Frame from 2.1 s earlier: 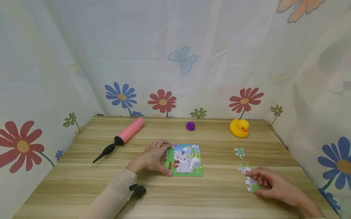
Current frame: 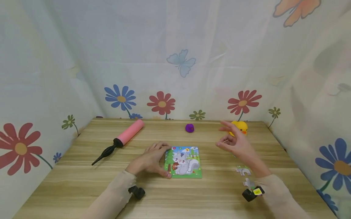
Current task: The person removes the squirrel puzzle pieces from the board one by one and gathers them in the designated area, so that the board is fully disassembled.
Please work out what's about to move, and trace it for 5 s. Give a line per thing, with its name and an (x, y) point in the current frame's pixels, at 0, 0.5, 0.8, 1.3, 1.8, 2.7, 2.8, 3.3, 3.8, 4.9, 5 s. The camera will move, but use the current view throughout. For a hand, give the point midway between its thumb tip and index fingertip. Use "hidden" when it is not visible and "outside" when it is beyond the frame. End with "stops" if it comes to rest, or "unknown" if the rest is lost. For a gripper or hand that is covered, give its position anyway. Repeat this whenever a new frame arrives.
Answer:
blue sky puzzle piece: (183, 152) (183, 152) (183, 152) (183, 152) (183, 152) (183, 152) (183, 152) (182, 151) (183, 151) (206, 135) (212, 135)
right hand: (214, 131) (196, 132) (189, 135) (184, 141) (181, 148) (180, 152) (179, 152) (181, 151) (181, 151) (204, 136) (209, 135)

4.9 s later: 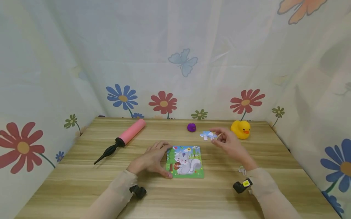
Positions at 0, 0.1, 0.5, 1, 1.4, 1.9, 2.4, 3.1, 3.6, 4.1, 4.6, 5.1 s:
blue sky puzzle piece: (208, 135) (213, 135) (224, 138) (224, 148) (223, 151) stops
right hand: (206, 135) (211, 135) (222, 138) (221, 148) (220, 151) (220, 151) (221, 148) (209, 137) (194, 140) (184, 147) (180, 156) (181, 159)

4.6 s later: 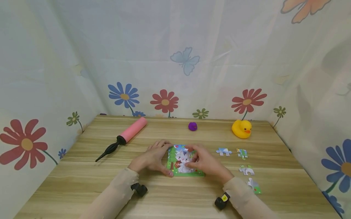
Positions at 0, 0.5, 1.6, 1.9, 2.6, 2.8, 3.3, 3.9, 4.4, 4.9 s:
squirrel face puzzle piece: (185, 158) (185, 158) (186, 158) (185, 158) (185, 158) (185, 158) (185, 157) (186, 156) (189, 154) (196, 146)
right hand: (181, 155) (182, 158) (181, 156) (181, 157) (182, 156) (182, 155) (184, 154) (185, 152) (187, 148) (194, 142)

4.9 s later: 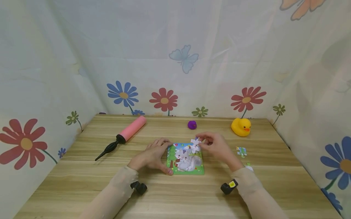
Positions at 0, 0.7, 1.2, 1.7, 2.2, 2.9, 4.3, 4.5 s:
squirrel face puzzle piece: (196, 145) (221, 143) (226, 159) (227, 164) stops
right hand: (194, 140) (216, 138) (221, 152) (221, 157) (222, 157) (220, 154) (183, 156) (182, 158)

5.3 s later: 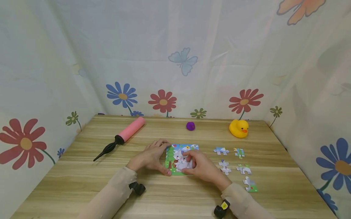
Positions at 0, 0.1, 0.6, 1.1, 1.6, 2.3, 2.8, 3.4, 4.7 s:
white squirrel body puzzle piece: (184, 165) (184, 165) (185, 164) (185, 163) (186, 162) (218, 152) (230, 161) (233, 177) (232, 185)
right hand: (178, 161) (179, 161) (179, 161) (180, 162) (182, 161) (212, 151) (224, 159) (226, 174) (226, 179)

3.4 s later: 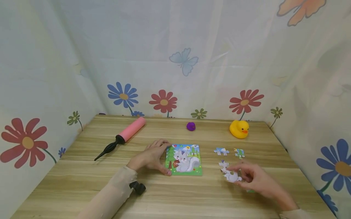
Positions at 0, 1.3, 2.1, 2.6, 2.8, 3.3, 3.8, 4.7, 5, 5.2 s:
white squirrel body puzzle piece: (233, 177) (232, 184) stops
right hand: (226, 174) (226, 179) (222, 158) (206, 143) (200, 140) (188, 135) (180, 136) (172, 147) (171, 149) (171, 149)

